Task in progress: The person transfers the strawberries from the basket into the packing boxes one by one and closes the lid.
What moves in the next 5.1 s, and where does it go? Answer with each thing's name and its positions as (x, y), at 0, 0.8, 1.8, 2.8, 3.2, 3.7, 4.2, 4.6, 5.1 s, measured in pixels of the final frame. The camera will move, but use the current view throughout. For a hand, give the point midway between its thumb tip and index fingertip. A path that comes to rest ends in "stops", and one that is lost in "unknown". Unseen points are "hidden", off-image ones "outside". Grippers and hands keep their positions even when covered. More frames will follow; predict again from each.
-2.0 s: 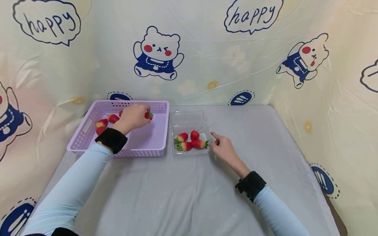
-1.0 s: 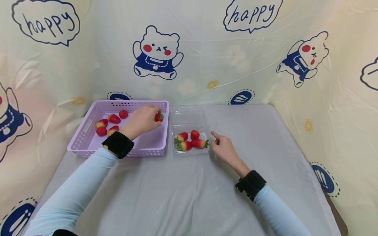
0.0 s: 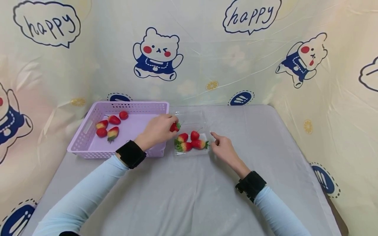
small red strawberry with green leaves: (175, 127) (185, 134) (190, 138) stops
left hand: (172, 129) (182, 136) (186, 138) (183, 141) (183, 140) (180, 132) (177, 132) (174, 130) (171, 125)

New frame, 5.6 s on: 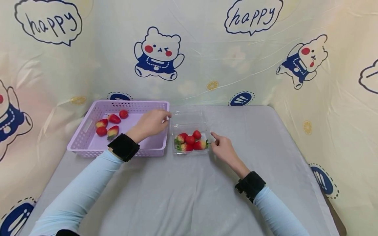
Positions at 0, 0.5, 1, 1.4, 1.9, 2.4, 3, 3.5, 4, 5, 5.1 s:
large red-and-yellow strawberry with green leaves: (113, 132) (113, 132) hidden hidden hidden hidden hidden (121, 133) (122, 134) (127, 132) (127, 132)
left hand: (164, 120) (151, 117) (142, 116) (134, 118) (120, 120) (113, 125) (112, 127) (114, 130) (120, 133) (123, 132) (123, 132)

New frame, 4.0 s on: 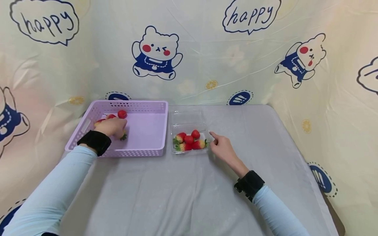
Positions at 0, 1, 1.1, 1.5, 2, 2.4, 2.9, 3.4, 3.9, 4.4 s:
large red-and-yellow strawberry with green leaves: (120, 134) (125, 132) (125, 133) (125, 132) (125, 130) (126, 129) (131, 126) (136, 124) (140, 125) (145, 124)
left hand: (118, 133) (121, 132) (122, 132) (121, 130) (120, 129) (122, 129) (126, 128) (131, 127) (135, 127) (139, 126)

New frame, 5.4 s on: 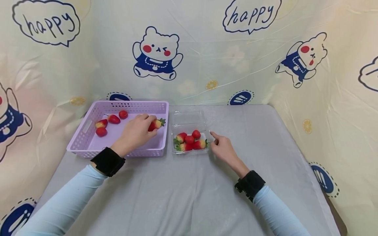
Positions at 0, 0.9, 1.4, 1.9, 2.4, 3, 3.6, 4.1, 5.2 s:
large red-and-yellow strawberry with green leaves: (155, 125) (169, 128) (176, 130) (181, 135) (185, 138) stops
left hand: (150, 125) (164, 129) (171, 132) (176, 136) (179, 140) (180, 142) (180, 142) (180, 141) (179, 138)

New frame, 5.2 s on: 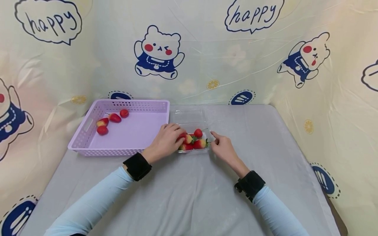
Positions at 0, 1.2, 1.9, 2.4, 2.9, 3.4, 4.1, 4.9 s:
left hand: (180, 138) (169, 120) (152, 115) (141, 117) (128, 115) (115, 119) (103, 123) (102, 127)

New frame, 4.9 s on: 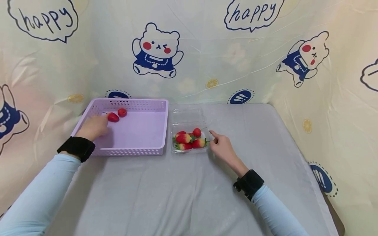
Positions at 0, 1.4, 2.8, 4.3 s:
round red strawberry: hidden (113, 133) (120, 129) (138, 126)
left hand: (99, 127) (108, 134) (115, 132) (134, 126)

